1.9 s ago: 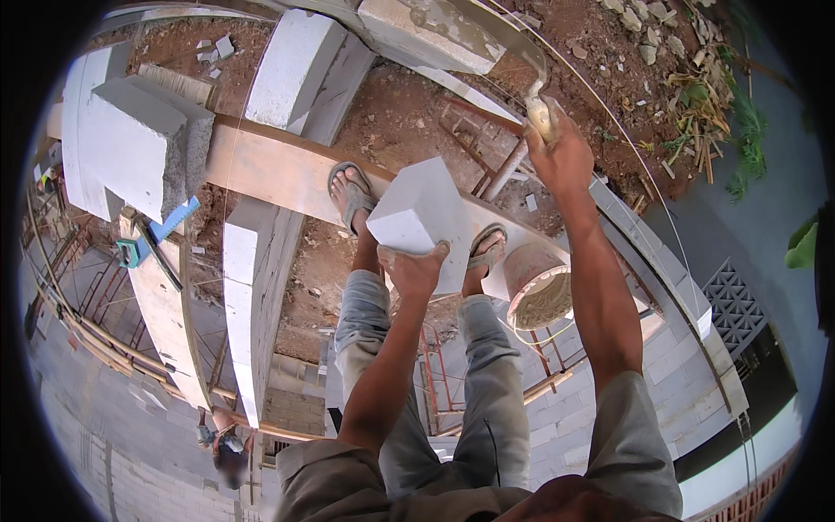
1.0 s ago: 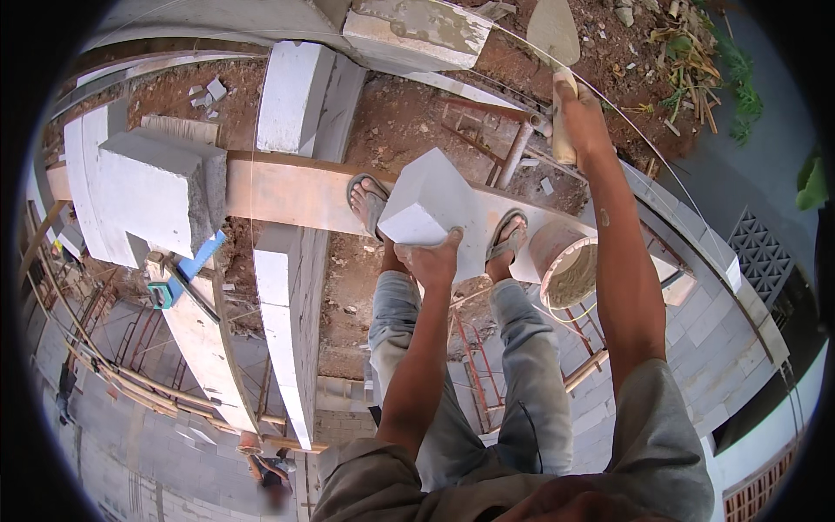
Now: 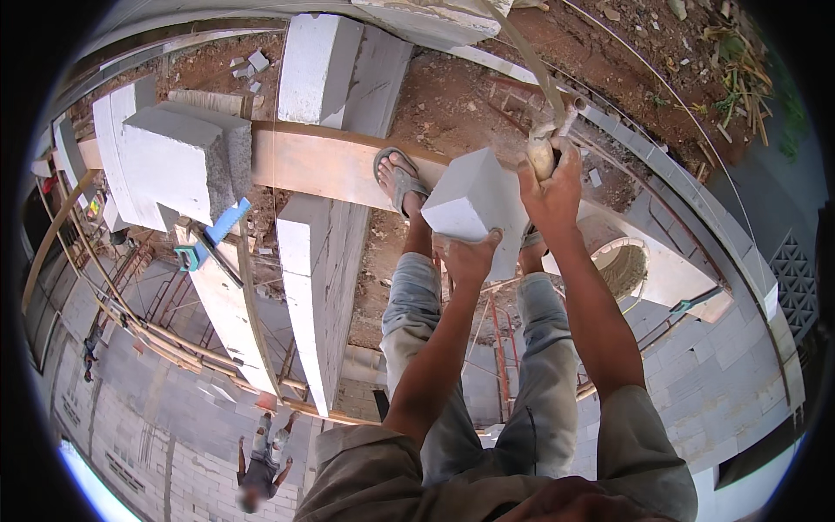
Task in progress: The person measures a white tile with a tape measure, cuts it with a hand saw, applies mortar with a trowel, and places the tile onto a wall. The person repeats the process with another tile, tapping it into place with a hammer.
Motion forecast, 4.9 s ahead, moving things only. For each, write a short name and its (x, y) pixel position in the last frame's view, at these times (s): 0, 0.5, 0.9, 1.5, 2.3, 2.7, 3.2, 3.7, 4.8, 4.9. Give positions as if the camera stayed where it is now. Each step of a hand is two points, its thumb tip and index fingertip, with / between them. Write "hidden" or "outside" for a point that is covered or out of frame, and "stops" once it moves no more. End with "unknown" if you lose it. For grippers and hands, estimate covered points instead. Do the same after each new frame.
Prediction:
white concrete block: (472, 206) (451, 237) (476, 224) (469, 228) (485, 221) (500, 223) (501, 220) (500, 225) (493, 224) (491, 222)
mortar trowel with wooden handle: (545, 91) (409, 27) (565, 125) (609, 278) (617, 249) (515, 9) (506, 1) (528, 12) (547, 28) outside
left hand: (502, 233)/(448, 227) (489, 262)/(448, 253) (497, 261)/(447, 247) (486, 253)/(443, 242) (504, 260)/(459, 247) (516, 259)/(470, 246) (518, 261)/(477, 250) (516, 262)/(474, 250) (511, 260)/(467, 247) (511, 262)/(466, 248)
right hand: (522, 157)/(551, 135) (407, 54)/(437, 40) (546, 166)/(567, 154) (599, 309)/(610, 304) (607, 296)/(615, 278) (558, 81)/(563, 40) (554, 73)/(562, 40) (558, 95)/(566, 59) (560, 85)/(564, 98) (510, 23)/(527, 43)

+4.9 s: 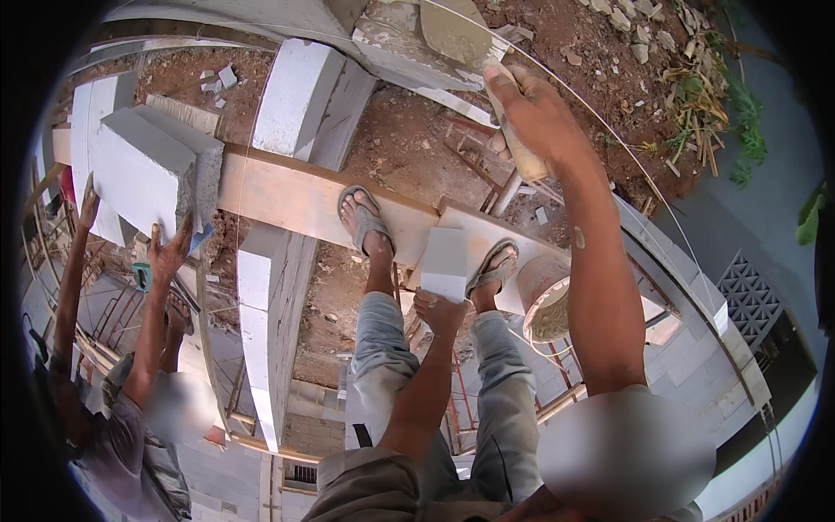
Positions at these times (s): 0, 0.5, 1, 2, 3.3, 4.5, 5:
white concrete block: (444, 262) (441, 262) (442, 267) (468, 262) (545, 286) (528, 284) (545, 300)
mortar trowel with wooden handle: (472, 50) (619, 182) (550, 308) (536, 325) (573, 354) (528, 300) (542, 360)
left hand: (462, 300)/(419, 287) (460, 298)/(413, 283) (448, 296)/(403, 270) (461, 266)/(434, 265) (532, 292)/(525, 281) (519, 292)/(504, 284) (536, 304)/(522, 299)
right hand: (492, 83)/(502, 100) (601, 229)/(598, 233) (533, 333)/(539, 334) (524, 355)/(519, 355) (547, 419)/(557, 394) (519, 321)/(516, 320) (519, 407)/(534, 391)

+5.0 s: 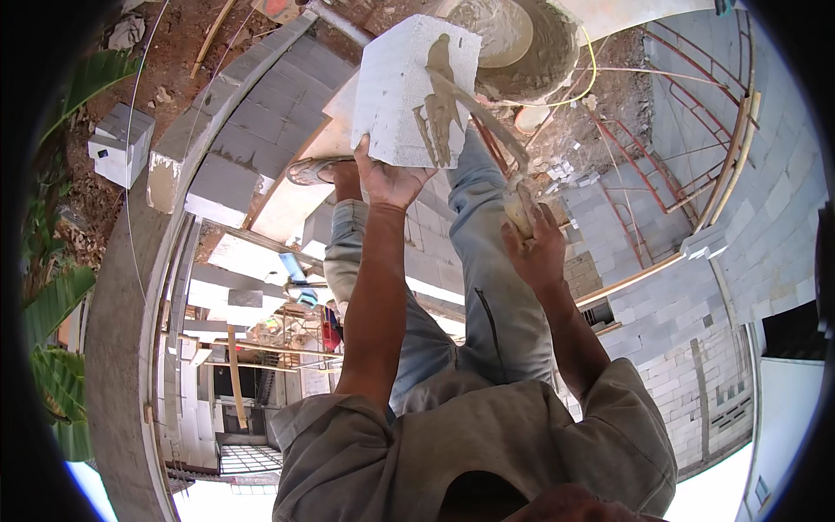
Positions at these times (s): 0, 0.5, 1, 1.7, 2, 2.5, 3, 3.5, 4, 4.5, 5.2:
white concrete block: (412, 91) (401, 93) (388, 80) (378, 99) (363, 96) (370, 113) (363, 118) (363, 132) (356, 125) (348, 140) (346, 154)
mortar trowel with wooden handle: (502, 141) (504, 57) (468, 174) (433, 102) (438, 173) (449, 118) (475, 126) (463, 117) (409, 145) (424, 104) (521, 117)
left hand: (361, 138)/(401, 112) (347, 142)/(393, 109) (348, 139)/(381, 111) (328, 152)/(373, 129) (317, 159)/(355, 134) (311, 176)/(353, 147) (310, 185)/(350, 155) (316, 199)/(353, 167) (311, 184)/(352, 150) (306, 195)/(346, 165) (317, 198)/(348, 179)
right hand: (511, 224)/(525, 188) (529, 148)/(538, 121) (509, 226)/(509, 201) (499, 158)/(493, 138) (490, 214)/(485, 185) (519, 165)/(492, 177) (541, 196)/(518, 195) (526, 156)/(512, 166) (487, 190)/(463, 203) (499, 132)/(488, 145) (546, 147)/(542, 164)

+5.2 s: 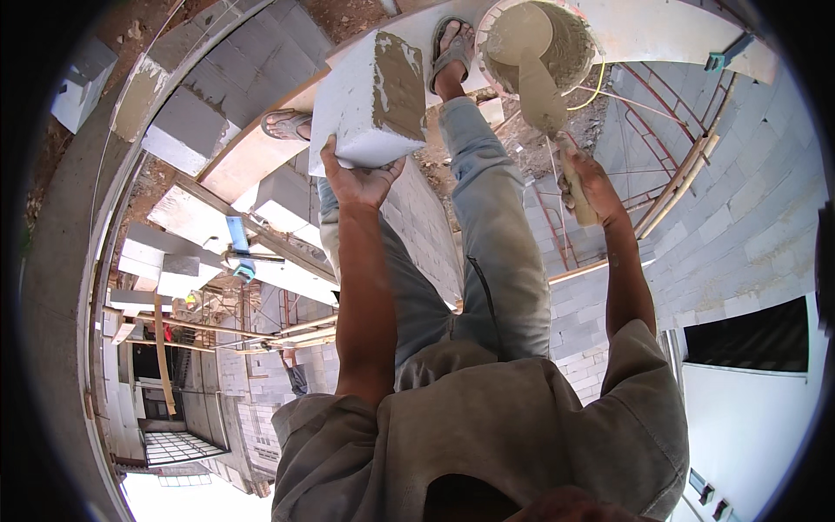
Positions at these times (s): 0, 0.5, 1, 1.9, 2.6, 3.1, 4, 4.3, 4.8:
white concrete block: (368, 102) (335, 103) (335, 90) hidden (98, 134) (108, 132) (110, 152) (106, 155) (113, 108)
mortar trowel with wooden handle: (548, 115) (530, 67) (530, 67) (530, 67) hidden hidden hidden hidden hidden
left hand: (329, 138)/(355, 129) (323, 144)/(338, 116) (383, 115)/(372, 128) (386, 97)/(404, 87) (341, 86)/(373, 80) (353, 77)/(387, 73) (355, 76)/(385, 73) (317, 81)/(344, 72) (144, 102)/(159, 72)
right hand: (567, 144)/(553, 157) (330, 151)/(379, 103) (383, 106)/(386, 93) unknown

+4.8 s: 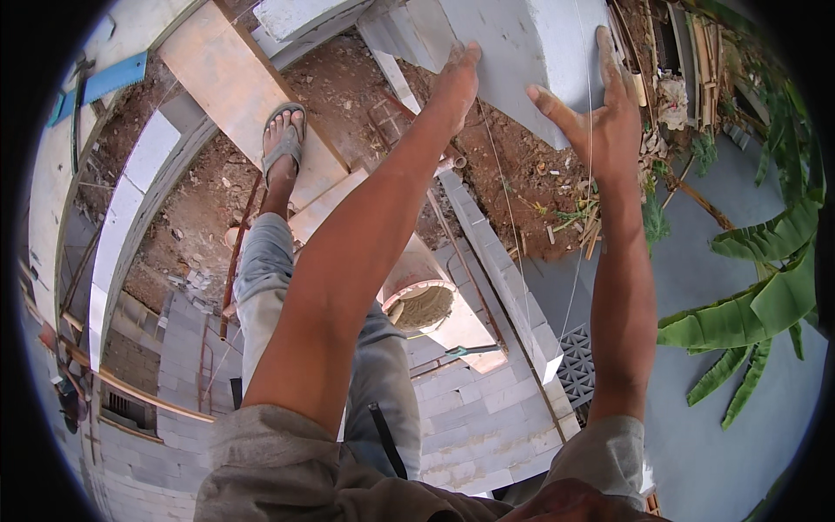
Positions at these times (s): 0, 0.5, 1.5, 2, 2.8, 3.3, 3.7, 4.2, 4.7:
white concrete block: (532, 63) (531, 59) (535, 44) (508, 47) (497, 44) (500, 36) stops
left hand: (470, 43)/(464, 44) (474, 44)/(462, 47) (545, 26)/outside (526, 15)/outside (513, 1)/outside (511, 3)/outside (514, 4)/outside (513, 5)/outside outside
right hand: (528, 99)/(603, 36) (527, 100)/(602, 42) (518, 172)/(513, 159) (559, 112)/(544, 86) (594, 123)/(558, 64) (599, 117)/(561, 60) (600, 102)/(559, 55) (607, 105)/(577, 65) (525, 198)/(509, 162)

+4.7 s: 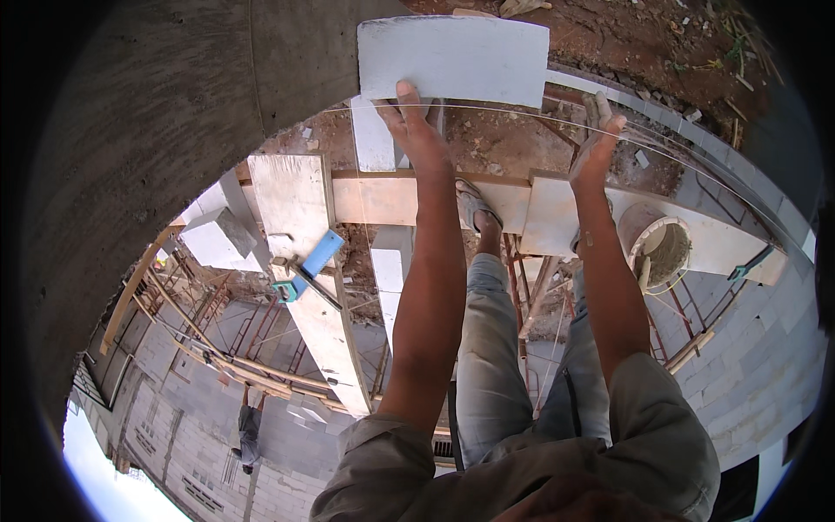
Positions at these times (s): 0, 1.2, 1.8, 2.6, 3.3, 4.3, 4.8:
white concrete block: (453, 61) (418, 53) stops
hammer with black grip: hidden (768, 274) (768, 274) (768, 280) (765, 272) (746, 367) (701, 451)
left hand: (402, 86)/(374, 89) (490, 312)/(460, 299) (558, 257)/(514, 253) (673, 265)/(646, 265) (653, 275)/(637, 285) (614, 245)/(587, 244) (434, 342)/(428, 340)
right hand: (622, 121)/(595, 96) (647, 378)/(631, 370) (637, 389)/(620, 381) (733, 271)/(731, 273) (731, 267)/(728, 265) (689, 346)/(684, 351) (652, 398)/(649, 402)

